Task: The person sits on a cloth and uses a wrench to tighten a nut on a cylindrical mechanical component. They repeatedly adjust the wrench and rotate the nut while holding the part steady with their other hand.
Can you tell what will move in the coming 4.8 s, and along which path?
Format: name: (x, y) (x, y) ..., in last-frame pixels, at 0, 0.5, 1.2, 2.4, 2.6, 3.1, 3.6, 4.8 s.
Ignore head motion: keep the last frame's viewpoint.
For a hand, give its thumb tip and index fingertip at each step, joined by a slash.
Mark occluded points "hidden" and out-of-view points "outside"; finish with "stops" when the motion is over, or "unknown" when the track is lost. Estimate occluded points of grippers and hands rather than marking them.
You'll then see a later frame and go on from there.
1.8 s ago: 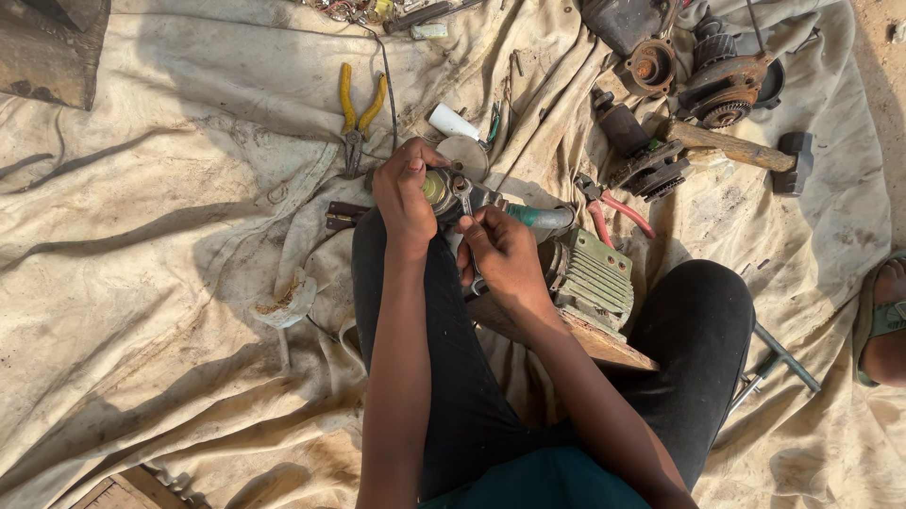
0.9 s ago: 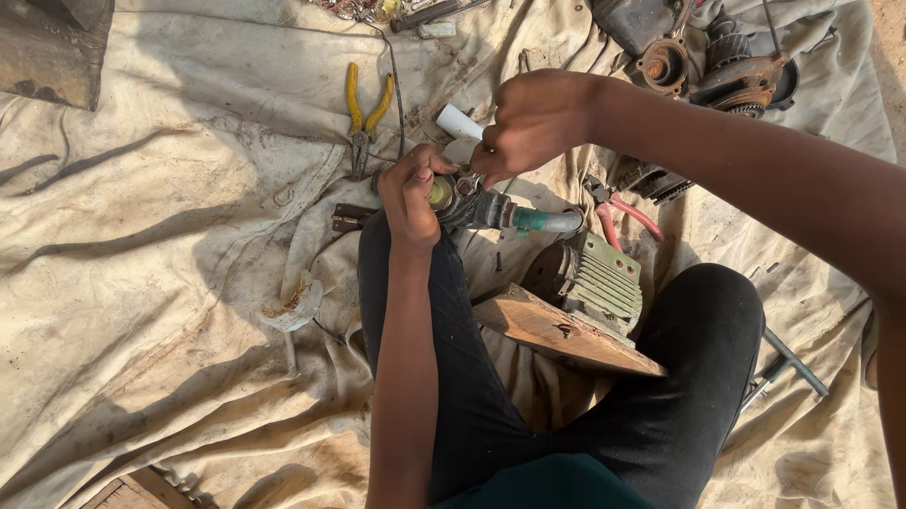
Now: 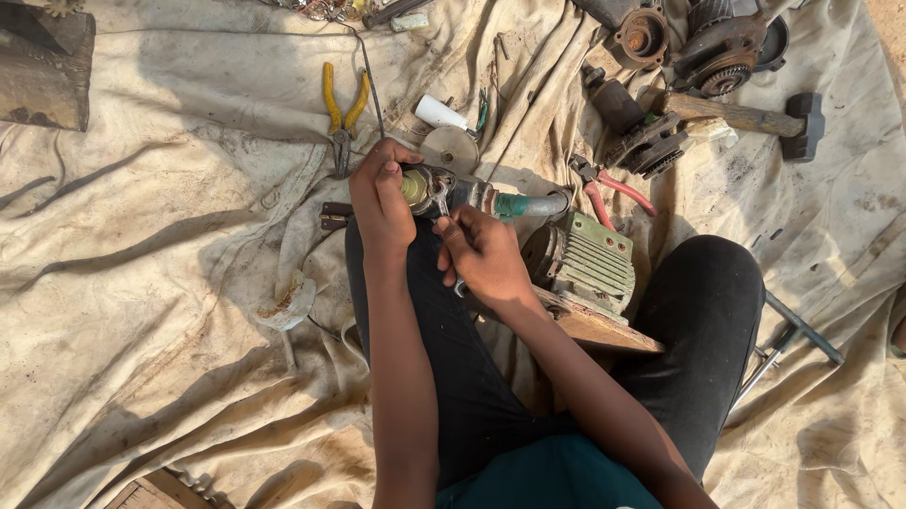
silver open-ended wrench: (449, 233) (478, 204) (486, 180) (568, 246) (503, 238) (450, 234) (461, 236) (483, 162)
left hand: (392, 159)/(414, 160) (397, 154)/(420, 162) (404, 145)/(420, 157) (424, 174)/(411, 164) (410, 165)/(416, 157) (418, 171)/(420, 168) (422, 174)/(424, 169) (425, 176)/(428, 171)
right hand: (442, 224)/(438, 240) (465, 204)/(469, 216) (466, 187)/(490, 190) (567, 255)/(549, 259) (501, 256)/(501, 232) (447, 229)/(450, 222) (454, 228)/(458, 218) (483, 163)/(464, 156)

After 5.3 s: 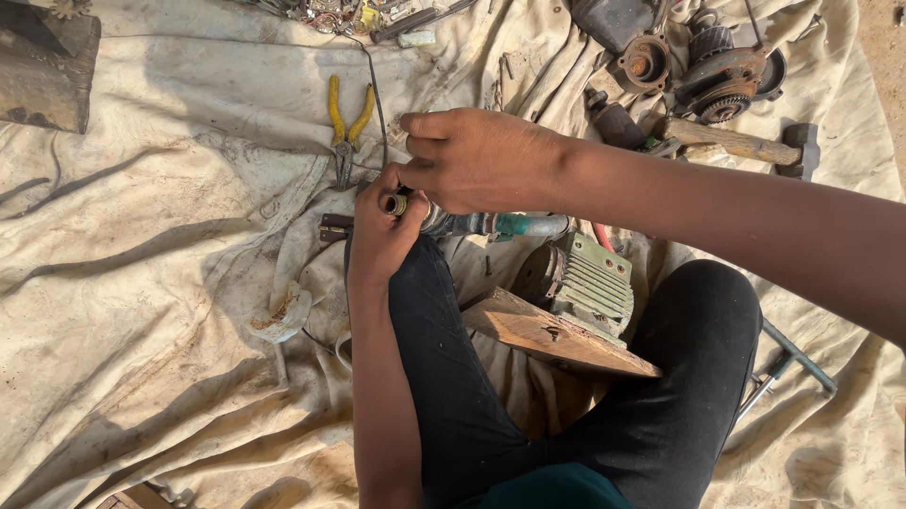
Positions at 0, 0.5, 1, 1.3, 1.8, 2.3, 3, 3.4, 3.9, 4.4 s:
silver open-ended wrench: (480, 214) (476, 250) (456, 249) (463, 238) (481, 189) (444, 183) (448, 191) (457, 187) (462, 184) (473, 245)
left hand: (423, 194)/(419, 194) (419, 191)/(427, 181) (423, 178)/(429, 179) (427, 181)/(433, 179) (431, 181)/(435, 180) (421, 200)/(422, 190) (423, 190)/(426, 182) (428, 190)/(434, 180) (422, 186)/(426, 177) (422, 189)/(424, 179)
right hand: (488, 169)/(484, 164) (470, 234)/(470, 225) (447, 232)/(448, 229) (453, 225)/(455, 225) (459, 200)/(467, 194) (463, 205)/(419, 149) (460, 200)/(447, 175) (459, 199)/(456, 176) (454, 193)/(455, 186) (471, 230)/(467, 209)

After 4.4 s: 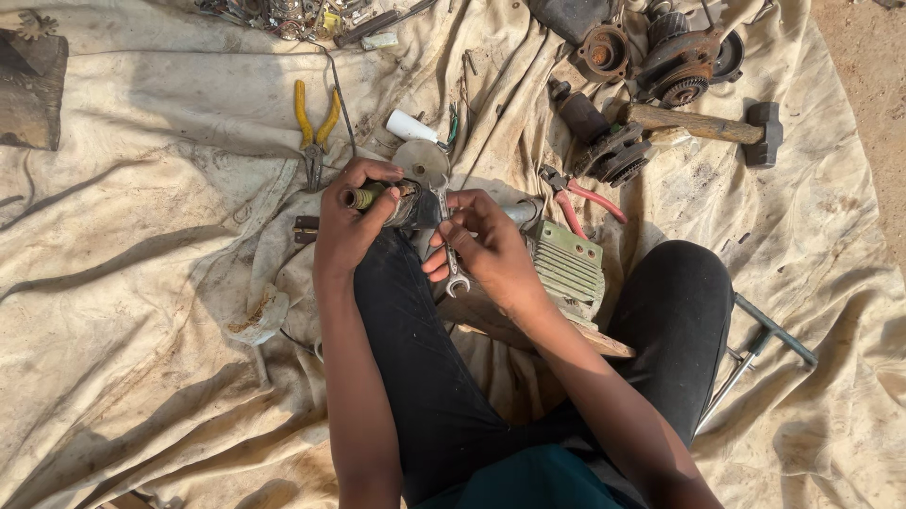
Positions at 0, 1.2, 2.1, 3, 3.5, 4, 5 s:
silver open-ended wrench: (449, 240) (441, 190) hidden (554, 318) (538, 324) (532, 321) (527, 319)
cylindrical pump component with brass nozzle, pipe and green motor: (420, 206) (421, 208) (427, 210) (404, 196) (393, 190) stops
left hand: (396, 188)/(397, 178) (385, 160)/(386, 175) (377, 162)/(380, 168) (382, 182)/(373, 175) (358, 165)/(364, 151) (347, 164)/(362, 144) (350, 182)/(321, 161)
right hand: (446, 225)/(442, 205) (438, 199)/(425, 185) (385, 222)/(382, 145) (552, 319)/(524, 331) (529, 330)/(514, 338) (522, 326)/(511, 336) (514, 331)/(506, 316)

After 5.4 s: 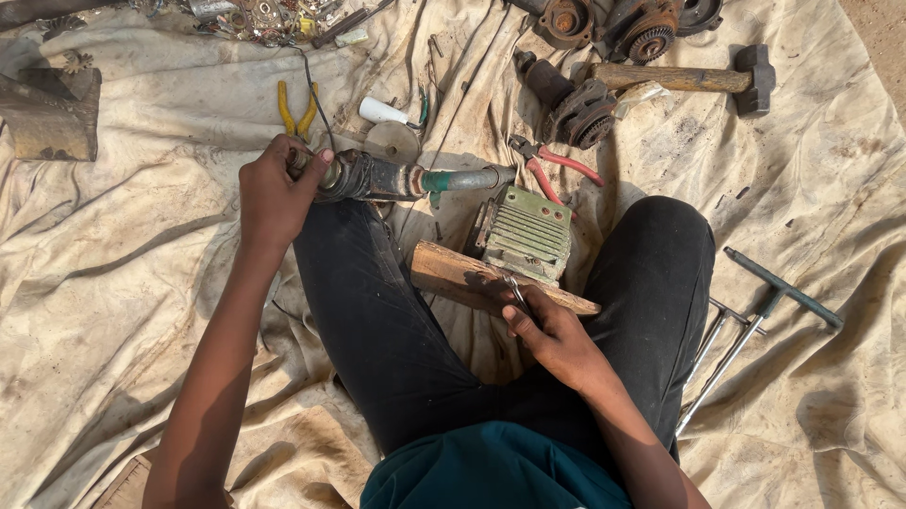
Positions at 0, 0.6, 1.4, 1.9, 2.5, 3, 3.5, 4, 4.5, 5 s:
silver open-ended wrench: (520, 297) (514, 303) (471, 228) (416, 165) (418, 168) (416, 167) (399, 151) (489, 137) (532, 198) (417, 223)
cylindrical pump component with brass nozzle, pipe and green motor: (378, 178) (379, 182) (384, 181) (401, 185) (404, 186) (404, 187) (419, 188) (420, 187) (399, 187) (402, 185)
left hand: (330, 156)/(310, 165) (330, 155)/(308, 161) (314, 145)/(326, 149) (356, 146)/(363, 150) (375, 152)/(376, 157) (378, 152)/(383, 156) (386, 173)/(373, 163) (405, 181)/(396, 173) (384, 183)/(377, 172) (338, 137)/(362, 148)
right hand: (505, 310)/(504, 300) (504, 318)/(507, 306) (481, 245)/(457, 220) (433, 175)/(413, 152) (434, 182)/(418, 163) (418, 170)/(427, 167) (365, 135)/(383, 121) (482, 121)/(505, 134) (531, 192)/(540, 194) (420, 235)/(420, 213)

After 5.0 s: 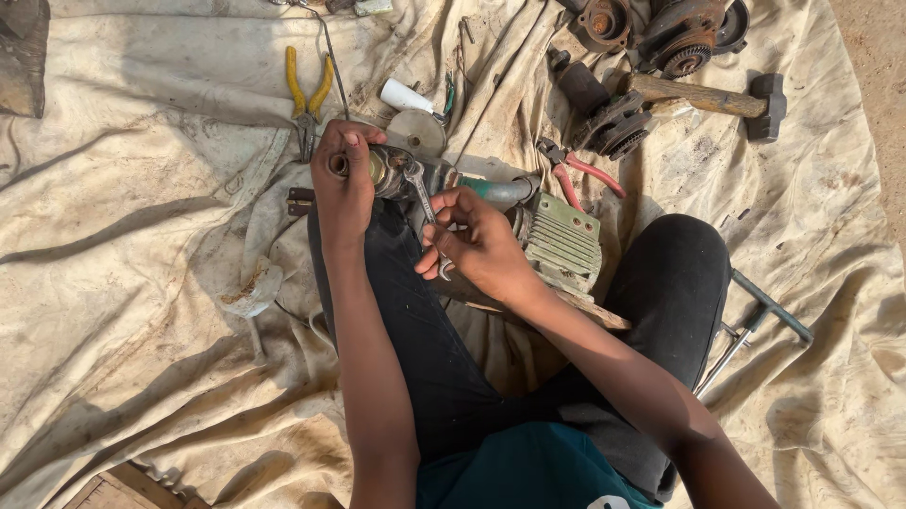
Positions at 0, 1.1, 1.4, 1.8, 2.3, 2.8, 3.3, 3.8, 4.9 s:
silver open-ended wrench: (429, 219) (452, 145) (457, 167) (440, 143) (427, 137) (429, 200) (439, 172) (426, 170) (441, 114)
cylindrical pump component with brass nozzle, pipe and green motor: (418, 178) (427, 178) (431, 185) (441, 189) (426, 179) (419, 174) (411, 172) (402, 175) (423, 175)
left hand: (355, 119)/(375, 132) (397, 130)/(397, 139) (403, 144)/(404, 145) (414, 169)/(386, 129) (380, 128)/(378, 134) (366, 103)/(383, 128) (376, 109)/(389, 119) (385, 131)/(382, 138) (384, 118)/(391, 125)
right hand: (432, 232)/(431, 208) (483, 144)/(442, 145) (469, 173)/(440, 166) (461, 127)/(438, 146) (443, 139)/(431, 130) (444, 221)/(433, 191) (460, 185)/(442, 165) (439, 178)/(426, 165) (449, 11)/(443, 59)

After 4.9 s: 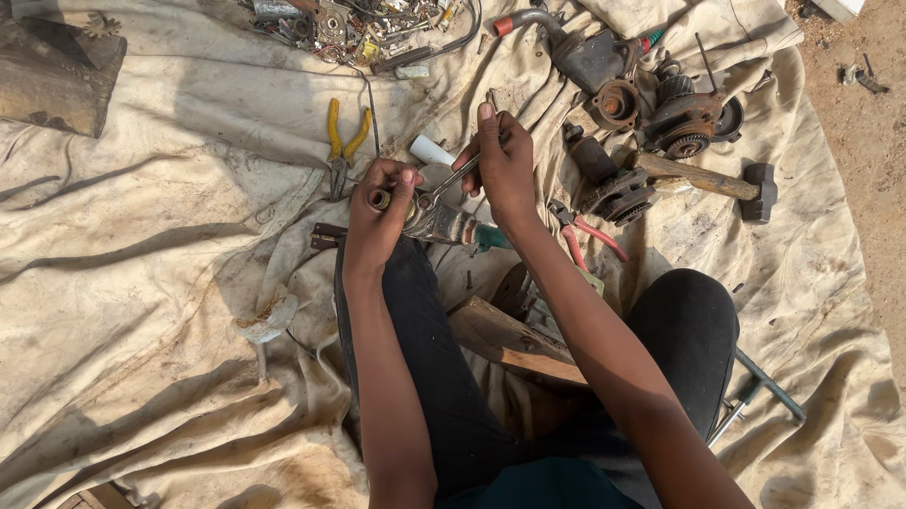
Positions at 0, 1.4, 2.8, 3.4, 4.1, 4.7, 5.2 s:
silver open-ended wrench: (464, 170) (411, 236) (457, 171) (444, 171) (432, 173) (482, 152) (498, 193)
cylindrical pump component with brass nozzle, pipe and green motor: (440, 222) (419, 204) (442, 219) (444, 218) (431, 221) (446, 222) (443, 219)
left hand: (411, 167)/(415, 174) (416, 173)/(416, 168) (423, 193)/(431, 184) (447, 197)/(431, 186) (445, 204)/(429, 194) (445, 205)/(434, 192) (442, 201)/(434, 186)
right hand: (482, 85)/(471, 123) (400, 268)/(403, 244) (447, 153)/(467, 153) (433, 166)/(445, 149) (450, 122)/(429, 167) (536, 103)/(517, 132) (548, 179)/(530, 187)

